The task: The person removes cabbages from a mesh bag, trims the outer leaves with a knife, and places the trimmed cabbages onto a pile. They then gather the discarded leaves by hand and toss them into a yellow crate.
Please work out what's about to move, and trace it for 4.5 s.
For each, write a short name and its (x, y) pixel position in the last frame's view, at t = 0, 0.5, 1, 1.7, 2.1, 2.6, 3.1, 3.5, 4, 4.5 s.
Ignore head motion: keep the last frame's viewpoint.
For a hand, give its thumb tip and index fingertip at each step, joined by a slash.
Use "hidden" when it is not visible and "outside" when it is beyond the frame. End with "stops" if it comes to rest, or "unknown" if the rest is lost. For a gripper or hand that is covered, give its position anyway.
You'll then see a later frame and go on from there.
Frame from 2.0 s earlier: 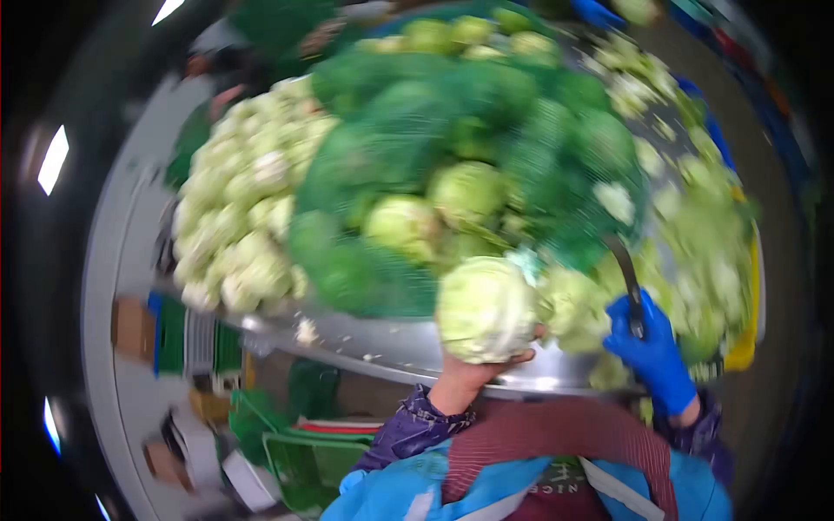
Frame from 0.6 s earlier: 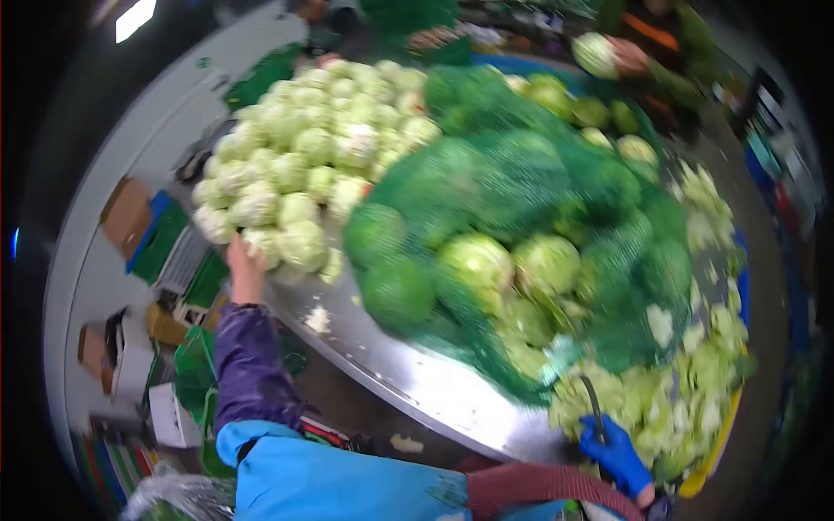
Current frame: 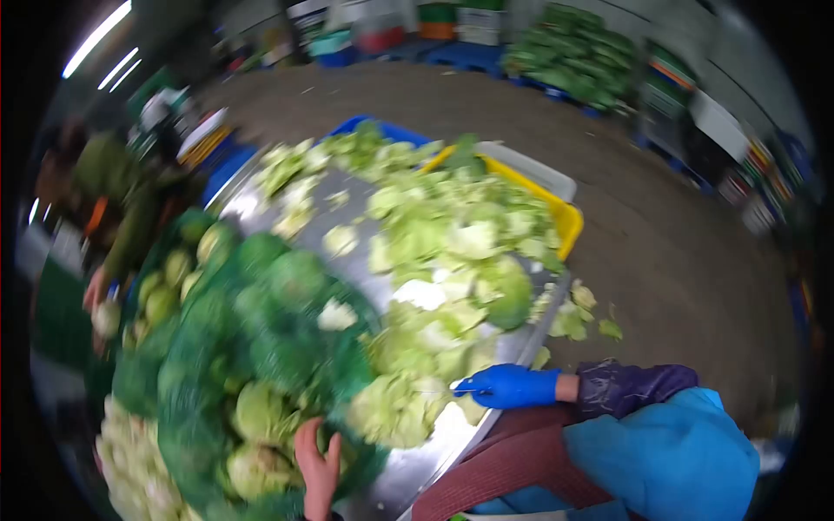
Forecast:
curved knife: (456, 389) (517, 333) (522, 292) (525, 259) (520, 255) (573, 253) (520, 252) (536, 246) (545, 246) (546, 241)
pile of cabbage leaf scraps: (463, 267) (492, 256) (496, 240) (500, 225) (498, 220) (511, 213) (504, 215) stops
left hand: (338, 440)/(322, 423) (488, 406)/(456, 360) unknown
right hand: (476, 399)/(458, 393) (512, 354)/(502, 360) unknown

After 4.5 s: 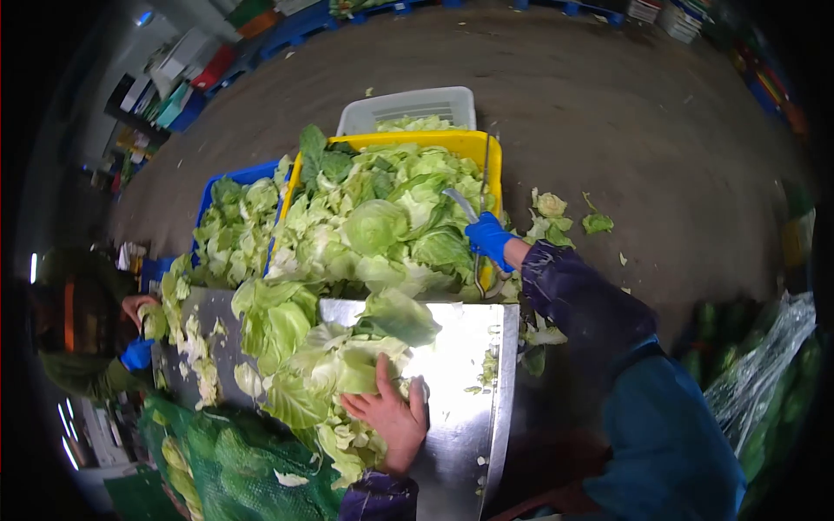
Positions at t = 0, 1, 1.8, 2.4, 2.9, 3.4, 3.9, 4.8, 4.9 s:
curved knife: (465, 210) (533, 234) (473, 354) (395, 473) (390, 463) (390, 483) (375, 520) (382, 481) (387, 475)
left hand: (419, 382)/(378, 358) (418, 380)/(376, 357) outside outside outside outside outside (397, 514)/(335, 519) (397, 510)/(335, 516)
right hand: (462, 228)/(466, 226) (531, 248)/(537, 241) (418, 488)/(416, 479) (430, 484)/(420, 476) (425, 473)/(421, 467) (424, 490)/(412, 479) outside/(374, 512) (426, 487)/(414, 478) (423, 484)/(418, 471)

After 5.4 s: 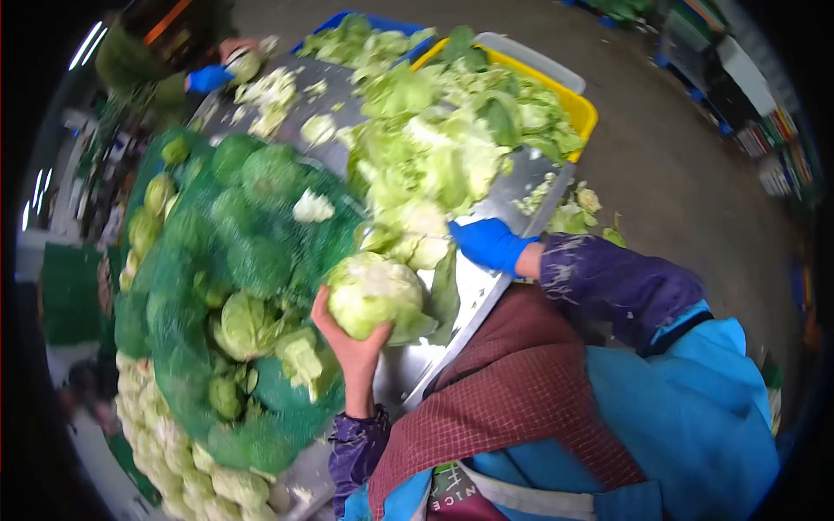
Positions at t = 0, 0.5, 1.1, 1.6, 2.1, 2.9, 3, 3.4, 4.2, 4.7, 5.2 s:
large cabbage: (374, 296) (351, 323) (353, 319) (351, 333) (349, 339) (354, 342) (354, 342) (353, 311) (372, 289) (364, 304) (354, 309)
curved knife: (440, 232) (442, 123) (337, 278) (344, 265) (388, 185) (356, 247) (363, 260) (353, 262) (363, 244) (372, 258) (354, 254)
bunch of loose cabbage leaves: (424, 156) (431, 100) stops
left hand: (387, 318)/(332, 287) (367, 353)/(310, 325) (362, 317)/(317, 316) (346, 341)/(311, 313) (368, 349)/(305, 325) (375, 362)/(312, 340) (383, 356)/(314, 343) (394, 318)/(313, 298) (418, 315)/(350, 282) (409, 327)/(330, 309) (366, 348)/(308, 302)
right hand: (455, 238)/(455, 231) (456, 145)/(455, 134) (372, 289)/(328, 289) (363, 276)/(352, 257) (394, 212)/(402, 202) (373, 272)/(364, 248) (384, 278)/(374, 249) (393, 272)/(361, 254) (386, 248)/(369, 230) (399, 290)/(387, 246) (376, 289)/(354, 260)

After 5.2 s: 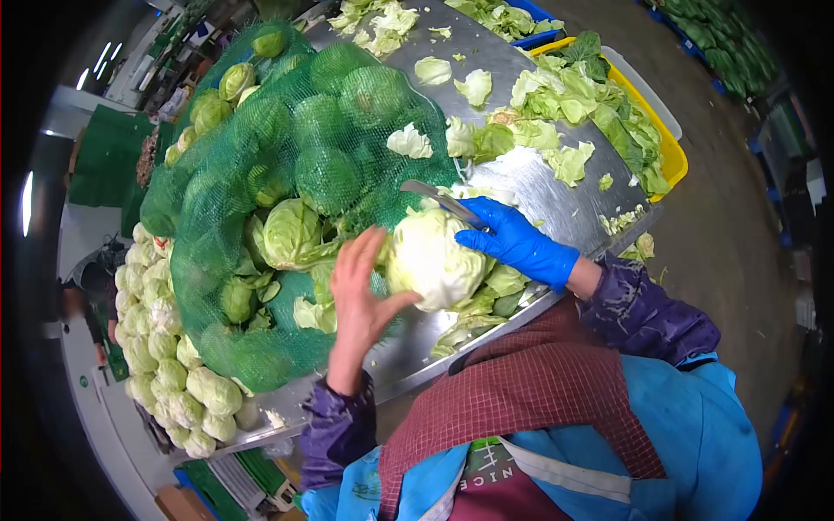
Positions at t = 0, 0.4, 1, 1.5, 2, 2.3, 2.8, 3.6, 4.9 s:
large cabbage: (437, 259) (415, 249) (417, 253) (427, 256) (446, 256) (425, 284) (434, 274) (434, 282) (438, 301)
curved knife: (447, 203) (432, 206) (439, 212) (460, 200) (430, 177) (457, 171) (435, 234) (418, 194) (434, 226)
left hand: (420, 302)/(380, 234) (440, 262)/(372, 242) (436, 286)/(374, 250) (454, 279)/(382, 245) (474, 283)/(401, 238) (461, 313)/(376, 283) (467, 303)/(385, 270) (458, 326)/(392, 281) (471, 334)/(421, 294)
right hand: (458, 246)/(444, 209) (449, 236)/(415, 207) (450, 247)/(444, 208) (482, 238)/(455, 200) (459, 204)/(431, 174) (464, 200)/(460, 164) (461, 275)/(462, 231) (426, 219)/(433, 203) (439, 258)/(448, 239)

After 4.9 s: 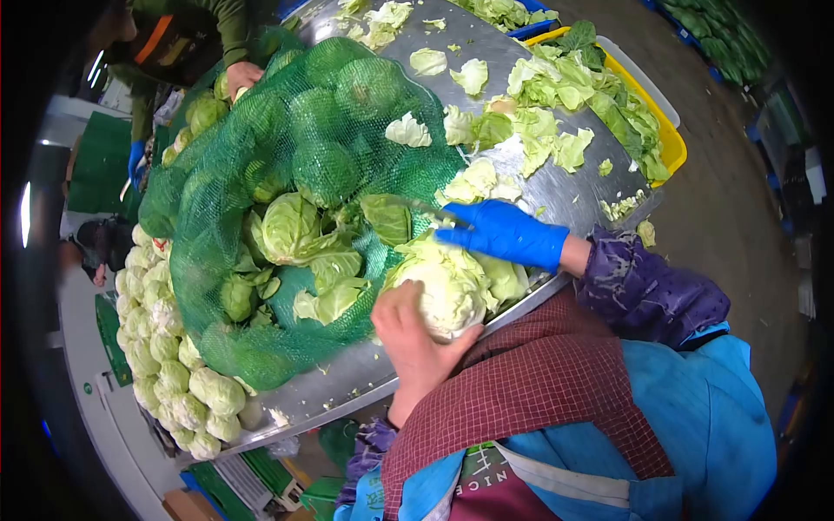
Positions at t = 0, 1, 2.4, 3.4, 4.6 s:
large cabbage: (440, 289) (428, 273) (442, 207) (433, 242) (388, 266)
curved knife: (434, 214) (406, 223) (459, 188) (451, 204) (485, 94)
left hand: (475, 323)/(423, 282) (403, 272)/(384, 252) (467, 230)/(413, 185) (467, 273)/(393, 240) (355, 279)/(361, 259)
right hand: (440, 245)/(449, 227) (425, 250)/(423, 215) (487, 222)/(459, 184) (459, 231)/(474, 169) (481, 140)/(491, 108)

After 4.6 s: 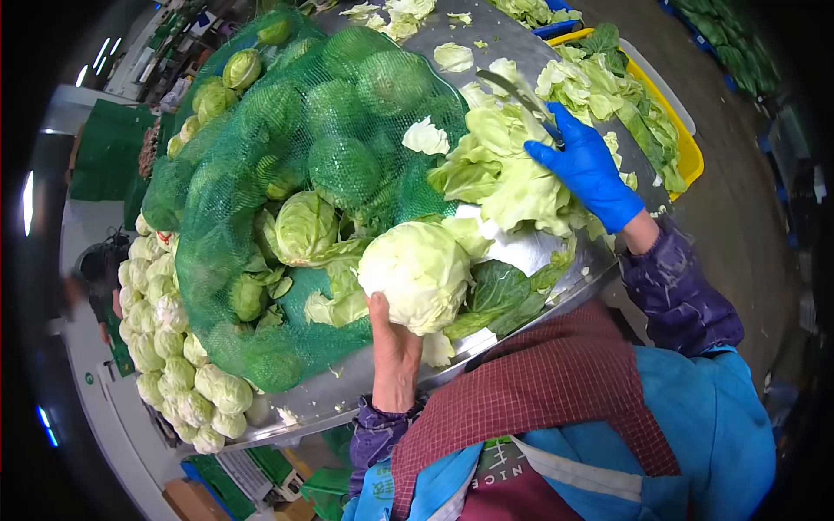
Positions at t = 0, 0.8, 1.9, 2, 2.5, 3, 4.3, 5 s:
large cabbage: (413, 276) (415, 281) (418, 354) (425, 355) (435, 344) (429, 353) (324, 335) (176, 376)
curved knife: (524, 102) (489, 159) (480, 274) (556, 231) (490, 267) (420, 274) (413, 250) (438, 297)
left hand: (380, 291)/(382, 266) (366, 300)/(386, 268) (359, 321)/(402, 292) (354, 334)/(409, 302) (361, 334)/(401, 303) (380, 349)/(407, 301) (278, 361)/(289, 316) (178, 378)/(187, 365)
right hand: (519, 151)/(528, 117) (514, 200)/(498, 166) (495, 355)/(477, 337) (526, 363)/(497, 347) (513, 340)/(498, 317) (459, 346)/(440, 294) (461, 320)/(422, 264) (464, 319)/(454, 301)

